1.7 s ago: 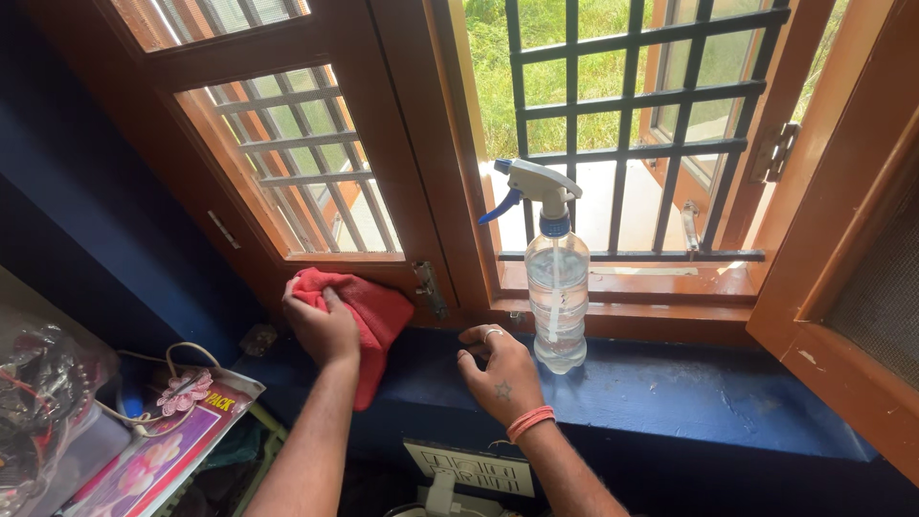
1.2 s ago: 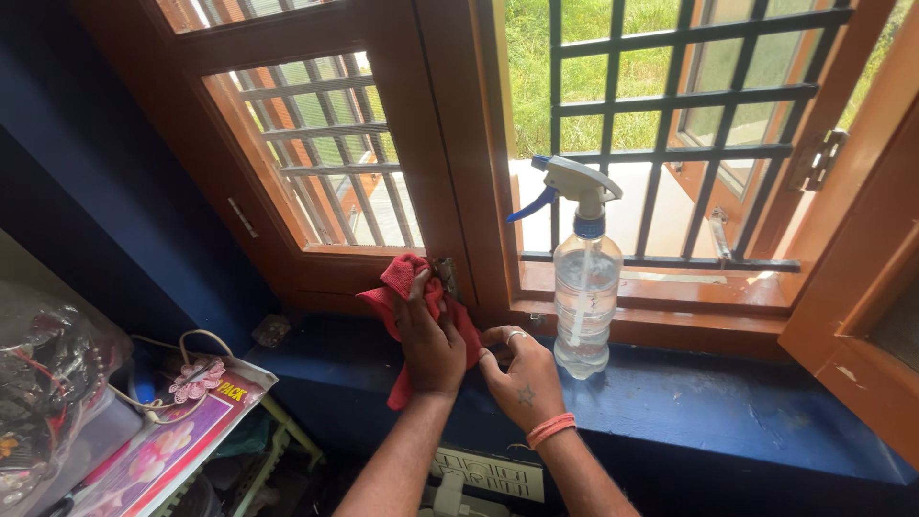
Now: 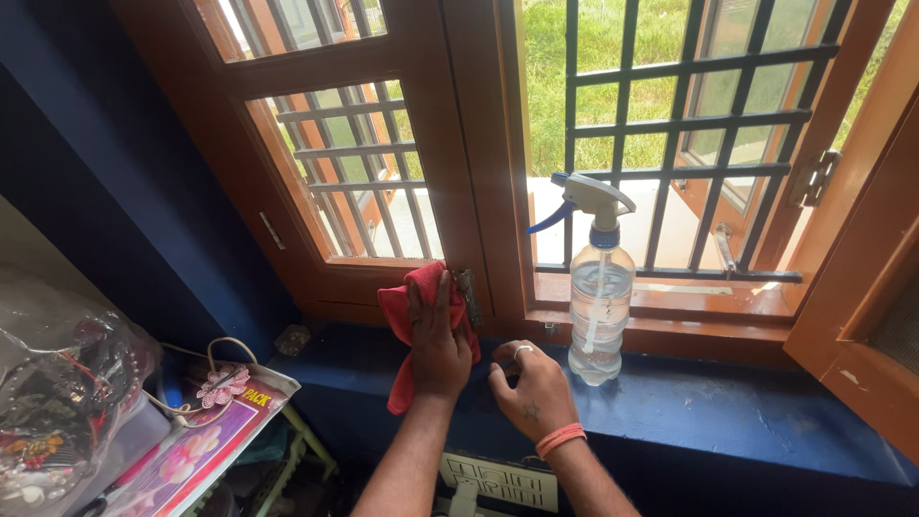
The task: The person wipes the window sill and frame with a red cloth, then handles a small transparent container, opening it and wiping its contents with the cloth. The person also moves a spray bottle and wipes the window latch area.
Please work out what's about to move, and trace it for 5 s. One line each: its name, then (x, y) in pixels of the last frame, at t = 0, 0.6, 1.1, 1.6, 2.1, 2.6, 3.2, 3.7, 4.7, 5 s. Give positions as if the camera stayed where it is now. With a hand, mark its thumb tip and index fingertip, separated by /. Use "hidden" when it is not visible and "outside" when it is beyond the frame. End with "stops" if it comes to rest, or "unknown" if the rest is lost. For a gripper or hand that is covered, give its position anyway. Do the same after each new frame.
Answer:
red cloth: (424, 316) (356, 314) (406, 313) (397, 311) (332, 312) (420, 318) (349, 311) (371, 329) (349, 323) (397, 335)
left hand: (457, 316)/(444, 274) (351, 292)/(341, 251) (413, 289)/(405, 258) (401, 283)/(400, 256) (342, 287)/(336, 252) (447, 298)/(443, 262) (349, 288)/(354, 248) (426, 299)/(409, 261) (346, 298)/(335, 256) (396, 311)/(382, 263)
right hand: (493, 365)/(498, 358) (492, 364)/(496, 359) (489, 367)/(495, 362) (494, 366)/(497, 363) (482, 372)/(490, 366) (490, 371)/(497, 368) (492, 370)/(498, 371) (485, 381)/(492, 379) stops

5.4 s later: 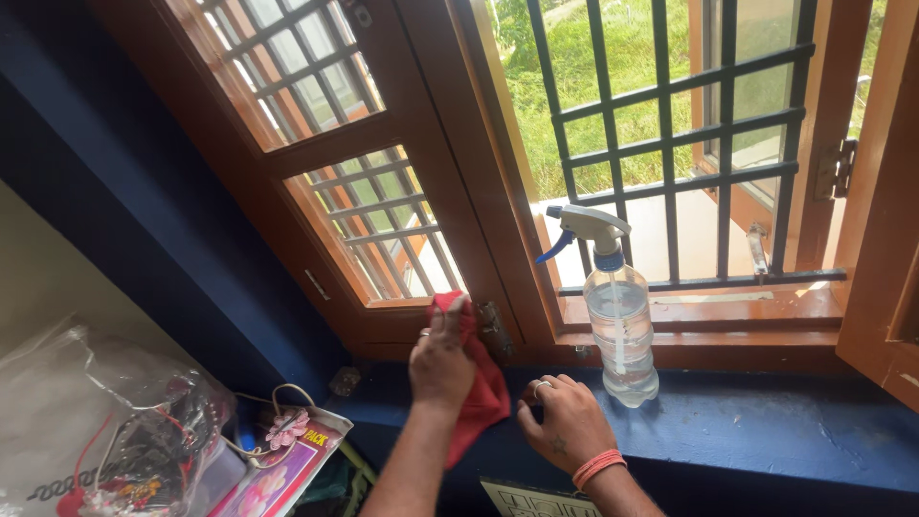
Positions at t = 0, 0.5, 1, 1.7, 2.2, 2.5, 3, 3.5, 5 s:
red cloth: (471, 366) (391, 363) (418, 360) (422, 369) (418, 370) (438, 382) (453, 370) (443, 364) (479, 375)
left hand: (454, 347)/(455, 297) (379, 333)/(381, 295) (441, 342)/(426, 302) (404, 344)/(403, 304) (407, 354)/(383, 311) (483, 381)/(459, 325) (490, 378)/(473, 327) (465, 362)/(426, 319) (505, 354)/(458, 346)

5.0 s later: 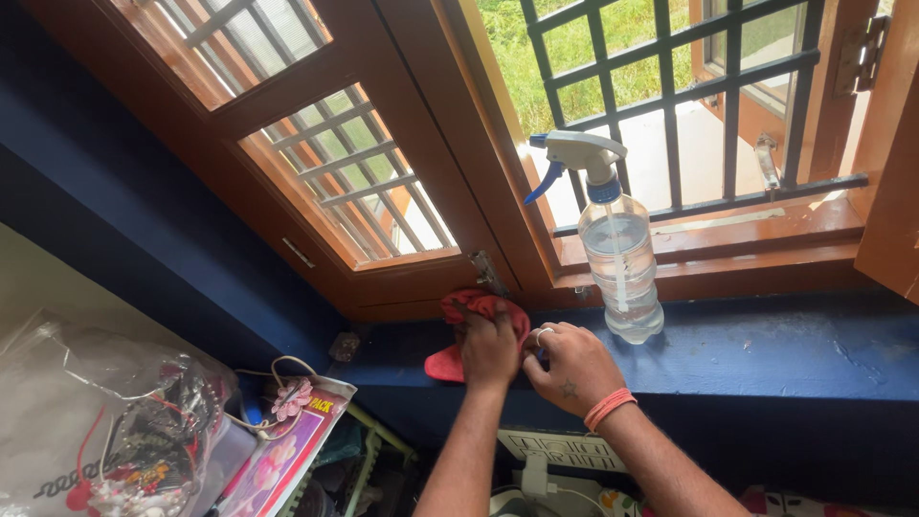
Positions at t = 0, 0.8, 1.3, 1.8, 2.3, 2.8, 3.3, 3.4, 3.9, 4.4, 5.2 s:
red cloth: (477, 327) (388, 329) (389, 332) (478, 333) (483, 326) (389, 335) (372, 337) (379, 330) (425, 331) (482, 326) (443, 320)
left hand: (500, 304)/(452, 301) (377, 298)/(353, 311) (402, 304)/(362, 313) (512, 307)/(462, 309) (497, 296)/(448, 305) (384, 305)/(357, 316) (377, 305)/(342, 316) (391, 301)/(359, 309) (459, 313)/(404, 302) (529, 306)/(464, 296) (510, 309)/(411, 303)
right hand: (529, 356)/(531, 355) (520, 354)/(526, 357) (522, 351)/(528, 355) (537, 336)/(544, 342) (550, 320)/(551, 336) (539, 328)/(544, 335) (531, 333)/(536, 337) (533, 331)/(538, 335) (522, 337)/(533, 342) (534, 319)/(540, 339) (541, 309)/(539, 334)

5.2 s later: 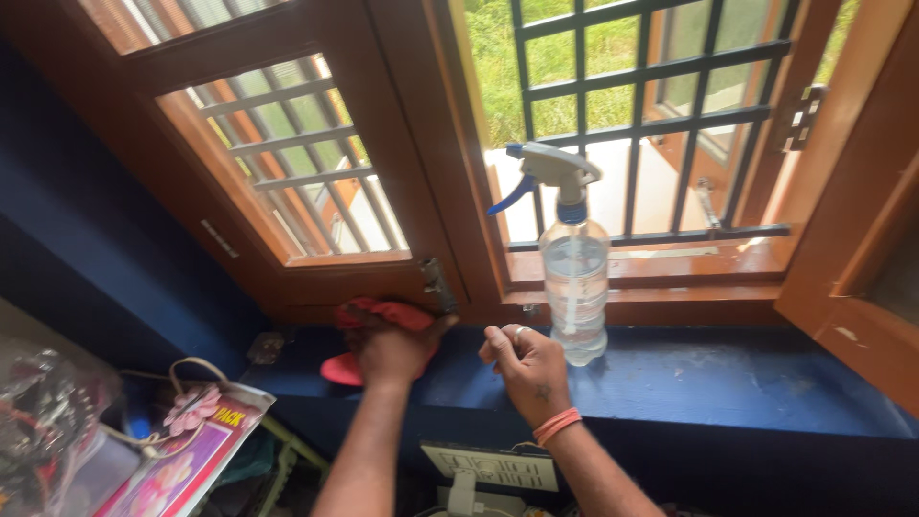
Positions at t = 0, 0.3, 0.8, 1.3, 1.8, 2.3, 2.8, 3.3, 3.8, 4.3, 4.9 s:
red cloth: (379, 330) (365, 336) (449, 348) (415, 356) (386, 350) (458, 354) (459, 351) (368, 353) (447, 355) (452, 350) (329, 348)
left hand: (452, 323)/(345, 308) (433, 328)/(344, 311) (500, 344)/(452, 331) (445, 357)/(416, 336) (432, 344)/(375, 317) (512, 357)/(449, 325) (495, 353)/(461, 322) (401, 338)/(353, 323) (499, 353)/(449, 333) (490, 352)/(464, 330) (344, 348)/(326, 333)
right hand: (490, 328)/(485, 354) (490, 324)/(488, 351) (495, 325)/(492, 352) (501, 324)/(493, 352) (492, 324)/(487, 352) (517, 318)/(500, 351) (515, 324)/(494, 360) (511, 321)/(492, 358) (524, 319)/(498, 354) (514, 333)/(496, 365) (522, 320)/(494, 357)

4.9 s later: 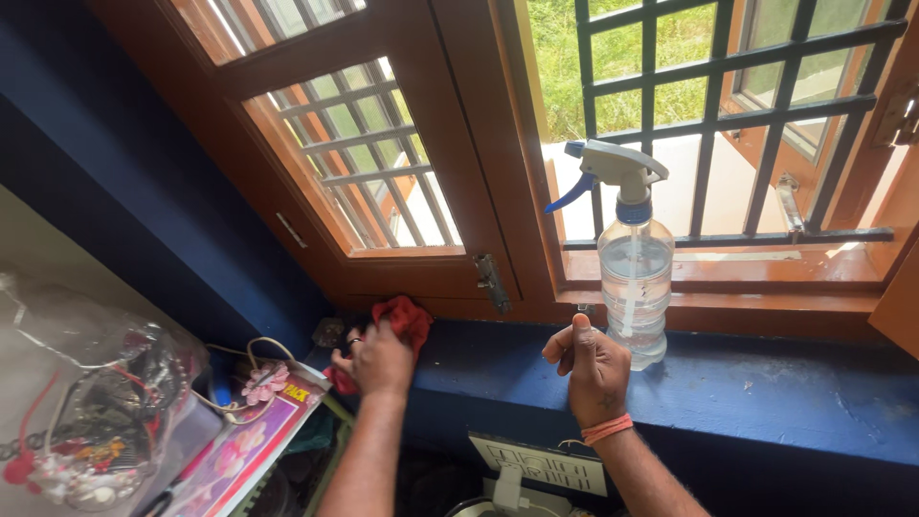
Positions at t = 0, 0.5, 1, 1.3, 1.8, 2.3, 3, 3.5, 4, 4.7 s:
red cloth: (391, 333) (455, 351) (483, 344) (400, 339) (406, 347) (505, 354) (393, 345) (421, 357) (415, 361) (415, 361)
left hand: (404, 334)/(388, 319) (496, 354)/(464, 329) (521, 351)/(494, 327) (437, 337)/(409, 324) (440, 348)/(422, 331) (557, 362)/(549, 354) (426, 343)/(402, 325) (446, 323)/(403, 311) (327, 339)/(304, 317) (330, 352)/(312, 346)
right hand: (583, 317)/(551, 352) (580, 316)/(552, 353) (584, 317)/(551, 353) (573, 317)/(545, 351) (557, 317)/(540, 353) (571, 315)/(547, 353) (529, 331)/(520, 351) (487, 368)/(493, 332) (464, 403)/(462, 334) (460, 402)/(474, 336)

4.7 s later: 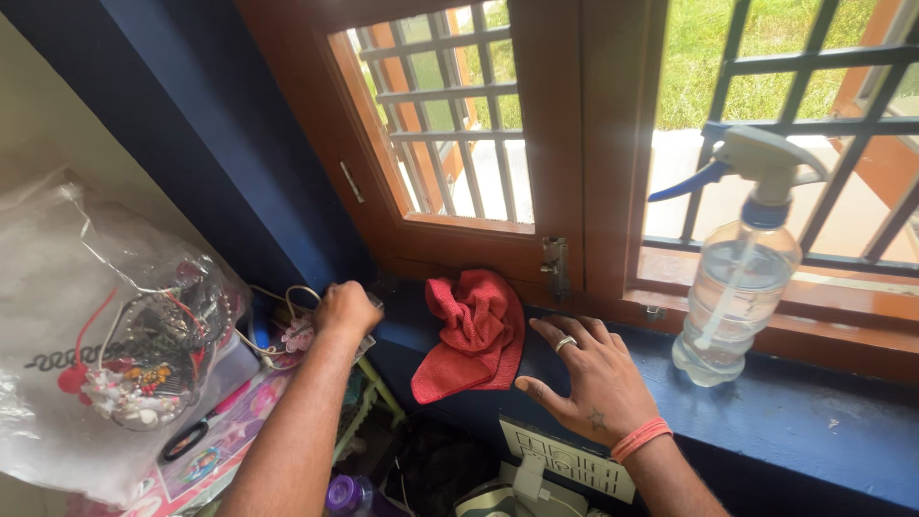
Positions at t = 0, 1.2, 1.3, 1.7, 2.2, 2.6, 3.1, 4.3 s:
red cloth: (471, 333) (423, 305) (422, 301) (427, 327) stops
small transparent container: (372, 304) (573, 332) (573, 332) (568, 332) (567, 332) (569, 334) stops
left hand: (375, 307)/(357, 298) (488, 323)/(454, 287) (479, 318)/(452, 285) (364, 275)/(367, 261) (378, 281)/(382, 287) (380, 286)/(382, 292) (378, 286)/(382, 291) (522, 322)/(524, 315)
right hand: (517, 382)/(538, 316) (555, 356)/(570, 346) (555, 355)/(568, 345) (551, 355)/(560, 340) (549, 356)/(559, 340) (552, 357)/(561, 344) (552, 358)/(564, 344) (592, 346)/(580, 333)

